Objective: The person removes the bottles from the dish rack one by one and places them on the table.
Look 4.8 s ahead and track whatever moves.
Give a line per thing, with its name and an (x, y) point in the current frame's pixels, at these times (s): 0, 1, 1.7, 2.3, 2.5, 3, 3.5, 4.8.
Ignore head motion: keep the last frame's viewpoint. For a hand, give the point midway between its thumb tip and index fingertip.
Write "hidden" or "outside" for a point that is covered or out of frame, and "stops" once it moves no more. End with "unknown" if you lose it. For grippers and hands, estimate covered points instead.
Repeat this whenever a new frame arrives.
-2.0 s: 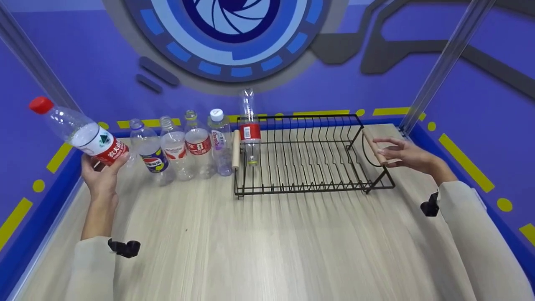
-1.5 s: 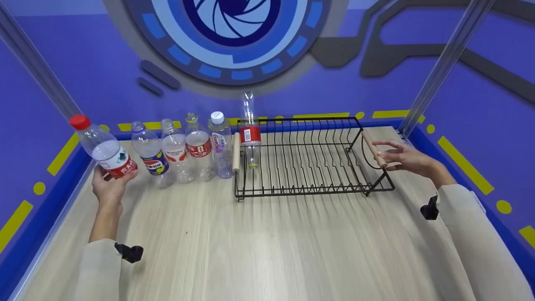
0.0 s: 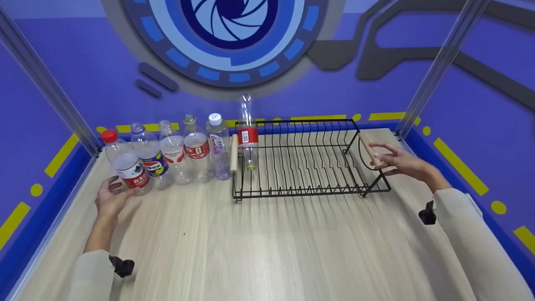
clear bottle with red label and yellow neck ring: (247, 133) (247, 133) (247, 133) (247, 133) (247, 133) (247, 133) (247, 131) (273, 136)
left hand: (132, 185) (209, 182) (234, 187) (239, 183) stops
right hand: (375, 153) (375, 153) (368, 135) (309, 130) (289, 133) (260, 142) (250, 149) (283, 149)

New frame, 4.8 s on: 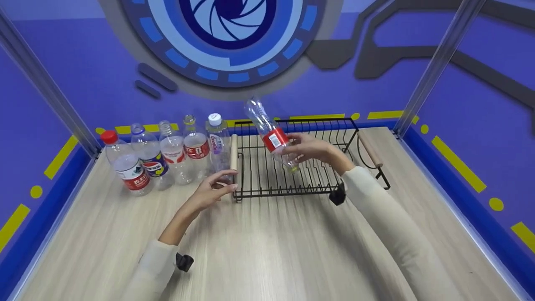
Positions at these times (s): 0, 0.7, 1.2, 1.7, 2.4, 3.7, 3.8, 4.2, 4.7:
clear bottle with red label and yellow neck ring: (273, 135) (285, 149) (288, 168) (292, 169) (280, 176) (272, 178) (270, 177) (253, 170) (210, 133)
left hand: (239, 183) (239, 183) (239, 183) (233, 173) (257, 181) (252, 189) (250, 188) (235, 184) (198, 161)
right hand: (283, 149) (307, 158) (312, 165) (316, 166) (307, 172) (339, 154) (346, 151) (369, 148) (373, 154)

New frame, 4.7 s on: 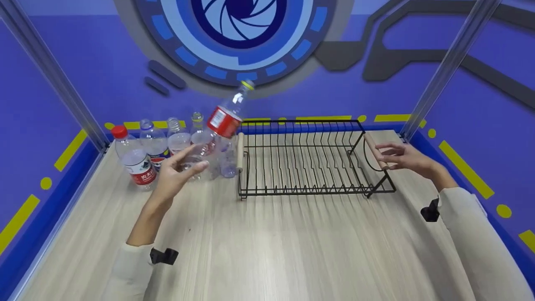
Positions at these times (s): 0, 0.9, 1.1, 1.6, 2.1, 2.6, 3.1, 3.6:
clear bottle with red label and yellow neck ring: (218, 130) (93, 109) (76, 115) (45, 132) (66, 150) (96, 163) (106, 164) (107, 164)
left hand: (204, 158) (132, 139) (117, 141) (87, 154) (97, 168) (117, 181) (124, 182) (122, 184)

